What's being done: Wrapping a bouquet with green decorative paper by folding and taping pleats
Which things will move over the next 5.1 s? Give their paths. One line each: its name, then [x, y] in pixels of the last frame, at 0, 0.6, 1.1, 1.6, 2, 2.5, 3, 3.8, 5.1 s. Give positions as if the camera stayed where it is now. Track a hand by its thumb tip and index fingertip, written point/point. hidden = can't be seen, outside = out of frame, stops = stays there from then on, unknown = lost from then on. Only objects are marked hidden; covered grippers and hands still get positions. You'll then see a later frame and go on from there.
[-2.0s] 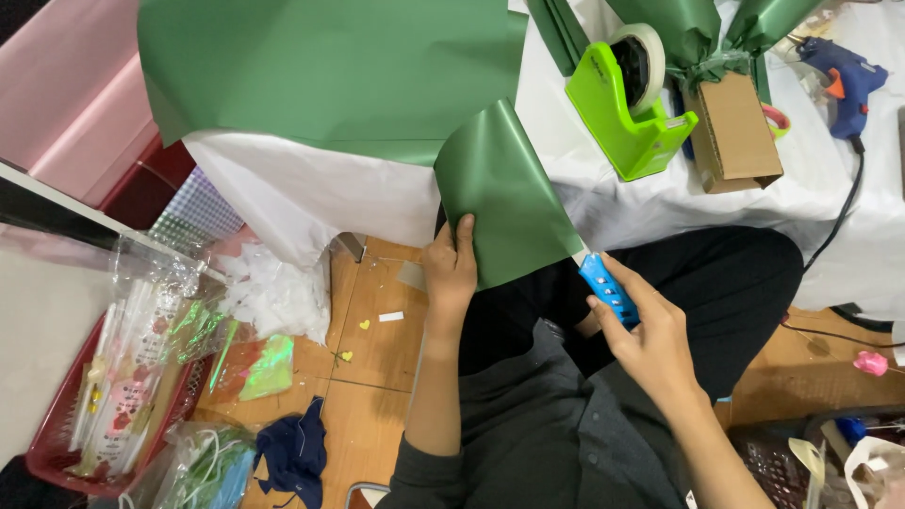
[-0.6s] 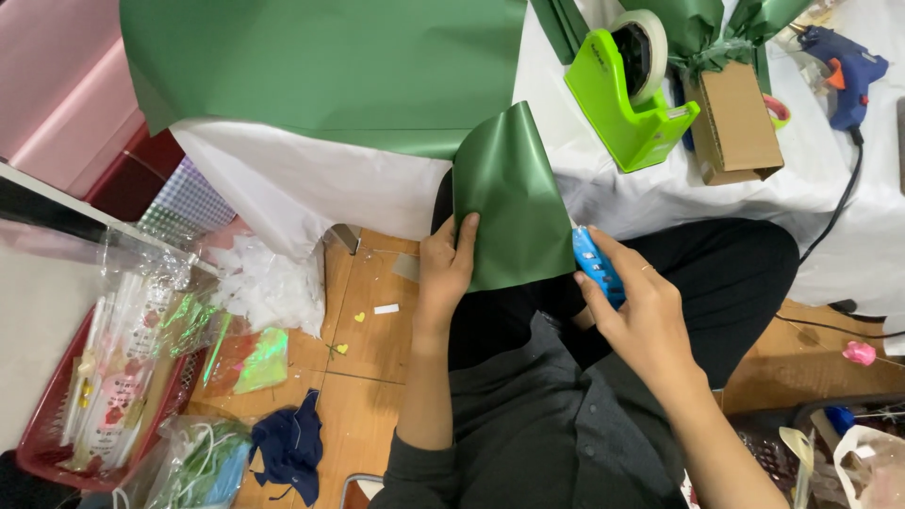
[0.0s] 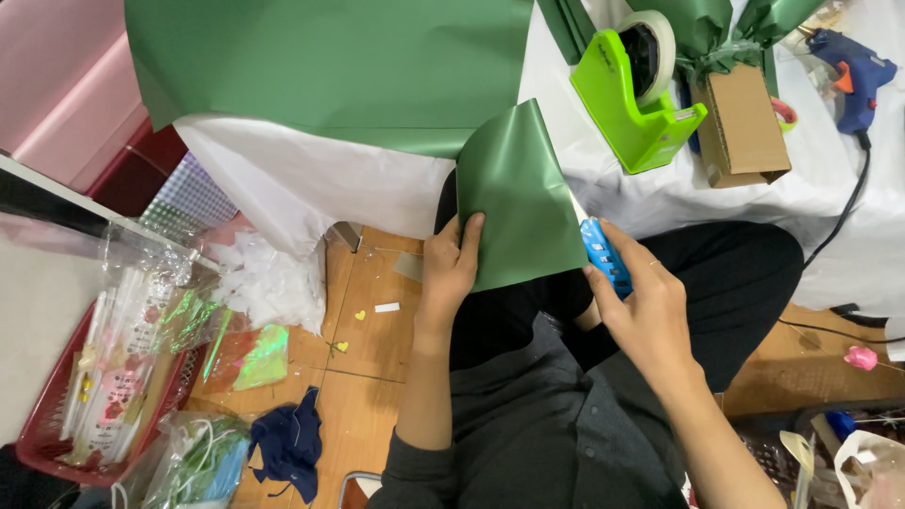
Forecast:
blue and white utility knife: [604, 254] [621, 223] [835, 172] [807, 121] [837, 140] stops
small green paper sheet: [518, 199] [531, 217] [518, 223] [536, 239] [584, 255] [646, 266] [650, 269] [613, 270] [623, 287]
small green paper sheet: hidden hidden [497, 189] [495, 191] [573, 241] [575, 138] [444, 82] [437, 95] [437, 95]
left hand: [477, 207]/[488, 223] [488, 224]/[491, 228] [491, 237]/[490, 222] [515, 247]/[511, 225] [591, 282]/[583, 254] [536, 138]/[516, 171] [419, 77]/[404, 92] [612, 322]/[613, 286] [625, 327]/[613, 316]
right hand: [590, 266]/[600, 226] [603, 234]/[622, 190] [822, 186]/[862, 167] [822, 146]/[829, 122] [630, 303]/[618, 280] [668, 314]/[666, 288] [674, 312]/[665, 293] [608, 326]/[599, 309] [590, 353]/[588, 338]

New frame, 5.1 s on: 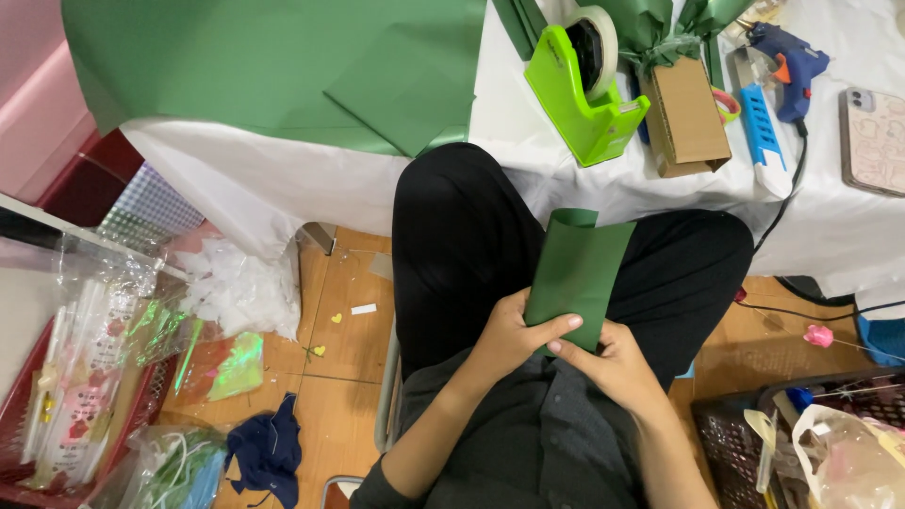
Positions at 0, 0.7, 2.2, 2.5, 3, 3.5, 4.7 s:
small green paper sheet: [578, 279] [618, 266] [515, 230] [471, 213] [525, 220] [530, 209] [561, 226]
green paper bouquet with cardboard base: [670, 51] [670, 51] [670, 51] [721, 12] [540, 116] [518, 133] [477, 166]
left hand: [580, 317]/[569, 307] [564, 324]/[560, 321] [449, 265]/[451, 261] [415, 257]/[415, 249] [424, 241]/[430, 227] [431, 229]/[445, 223] [452, 225]/[442, 221]
right hand: [551, 344]/[548, 330] [576, 332]/[580, 318] [747, 141]/[714, 163] [739, 125]/[724, 126] [448, 295]/[464, 271] [460, 305]/[468, 281] [486, 235]/[497, 239]

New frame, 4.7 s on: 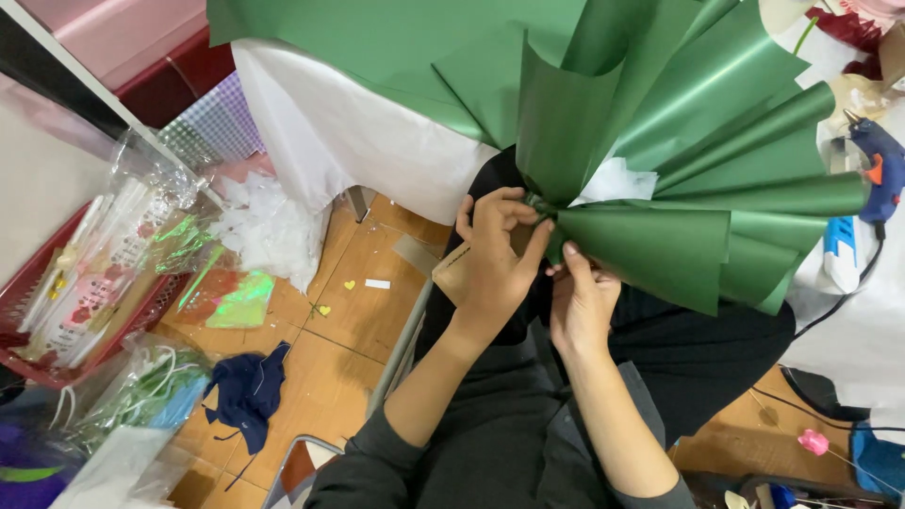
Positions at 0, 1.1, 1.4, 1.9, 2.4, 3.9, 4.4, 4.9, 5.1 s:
small green paper sheet: [651, 252] [619, 264] [609, 263] [607, 258] [605, 238] [639, 262] [644, 256] stops
green paper bouquet with cardboard base: [615, 167] [612, 174] [610, 175] [608, 170] [606, 162] [640, 172] stops
left hand: [547, 220]/[539, 214] [554, 220]/[554, 215] [553, 228]/[550, 227] [551, 235]/[553, 230] [549, 224]/[553, 219] [564, 231]/[568, 217] [570, 223]/[570, 220] [573, 221]/[569, 228] [569, 218]/[568, 229]
right hand: [563, 241]/[572, 248] [566, 240]/[570, 245] [563, 239]/[568, 239] [561, 232]/[562, 228] [556, 223]/[557, 217] [707, 248]/[699, 275] [721, 237]/[718, 260] [689, 265]/[701, 283] [689, 265]/[702, 282]

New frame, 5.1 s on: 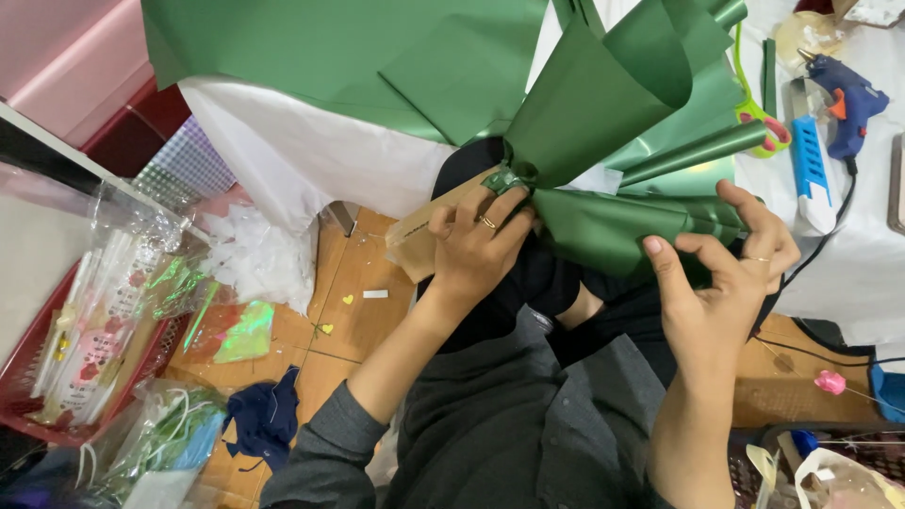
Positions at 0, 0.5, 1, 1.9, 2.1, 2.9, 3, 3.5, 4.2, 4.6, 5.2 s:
small green paper sheet: [605, 233] [602, 223] [603, 227] [584, 255] [588, 249] [601, 244] [600, 243] [608, 238] [607, 235] [608, 227] [611, 224]
right hand: [650, 236]/[666, 251] [656, 227]/[668, 245] [640, 244]/[667, 235] [510, 262]/[529, 247] [550, 258]/[562, 238] [646, 249]/[646, 277] [651, 250]/[650, 279] [669, 255]/[665, 283] [667, 248]/[666, 275] [675, 228]/[674, 258] [675, 212]/[674, 237]

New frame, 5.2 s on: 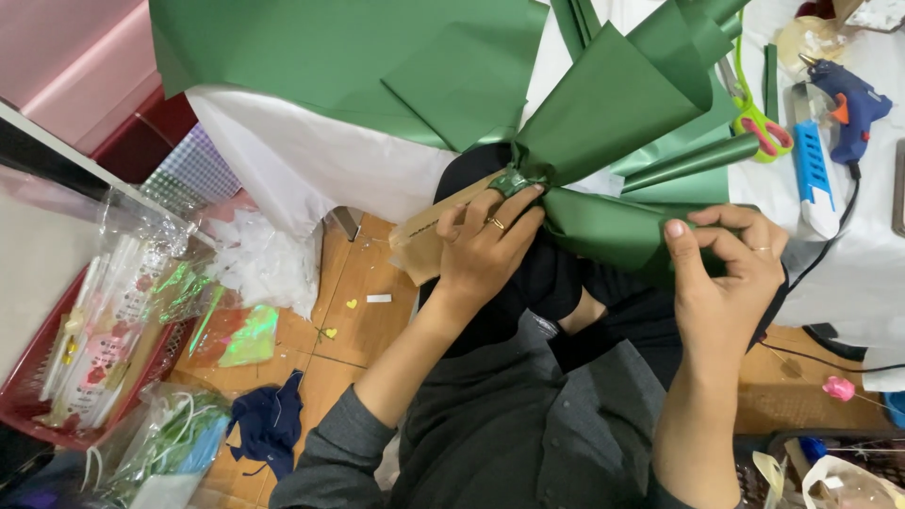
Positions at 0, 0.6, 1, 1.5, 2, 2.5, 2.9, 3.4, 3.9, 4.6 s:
small green paper sheet: [611, 230] [618, 226] [617, 231] [613, 226] [613, 225] [614, 227] [546, 189] [556, 128] [558, 122] [560, 131]
green paper bouquet with cardboard base: [591, 156] [591, 153] [591, 156] [589, 155] [588, 155] [589, 154] [528, 116] [521, 95] stops
left hand: [533, 204]/[536, 216] [531, 196]/[543, 207] [539, 211]/[537, 210] [543, 198]/[533, 216] [536, 197]/[534, 215] [538, 199]/[535, 209] [486, 194]/[490, 198] [494, 173]/[492, 174] [492, 170]/[493, 171] [491, 175]/[495, 181]
right hand: [675, 219]/[674, 243] [677, 217]/[675, 239] [683, 235]/[691, 245] [677, 227]/[673, 254] [679, 230]/[676, 253] [685, 215]/[684, 239] [844, 245]/[831, 241] [702, 109]/[710, 92] [696, 96]/[708, 66] [682, 192]/[688, 190]

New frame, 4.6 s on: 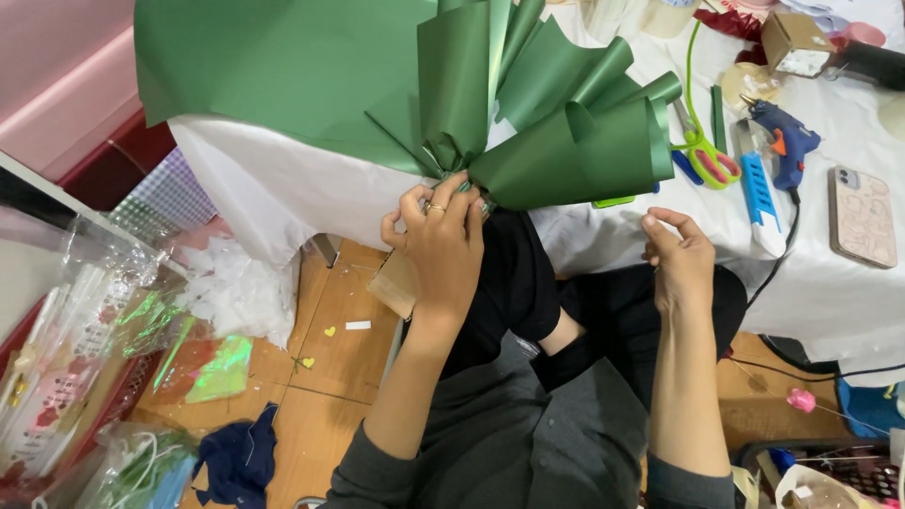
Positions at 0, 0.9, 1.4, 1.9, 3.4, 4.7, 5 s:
small green paper sheet: [537, 161] [558, 197] [561, 194] hidden [622, 200] [607, 201] [602, 206]
green paper bouquet with cardboard base: [502, 133] [516, 157] [509, 152] [504, 137] [500, 143] stops
left hand: [475, 201]/[479, 207] [477, 222]/[481, 205] [481, 221]/[476, 212] [482, 235]/[483, 208] [482, 243]/[485, 208] [481, 239]/[483, 218] [481, 235]/[477, 210]
right hand: [648, 216]/[653, 215] [541, 309]/[511, 281] [497, 242]/[474, 216] [470, 203]/[484, 204] [466, 192]/[501, 209] [468, 194]/[490, 204] [458, 196]/[487, 216]

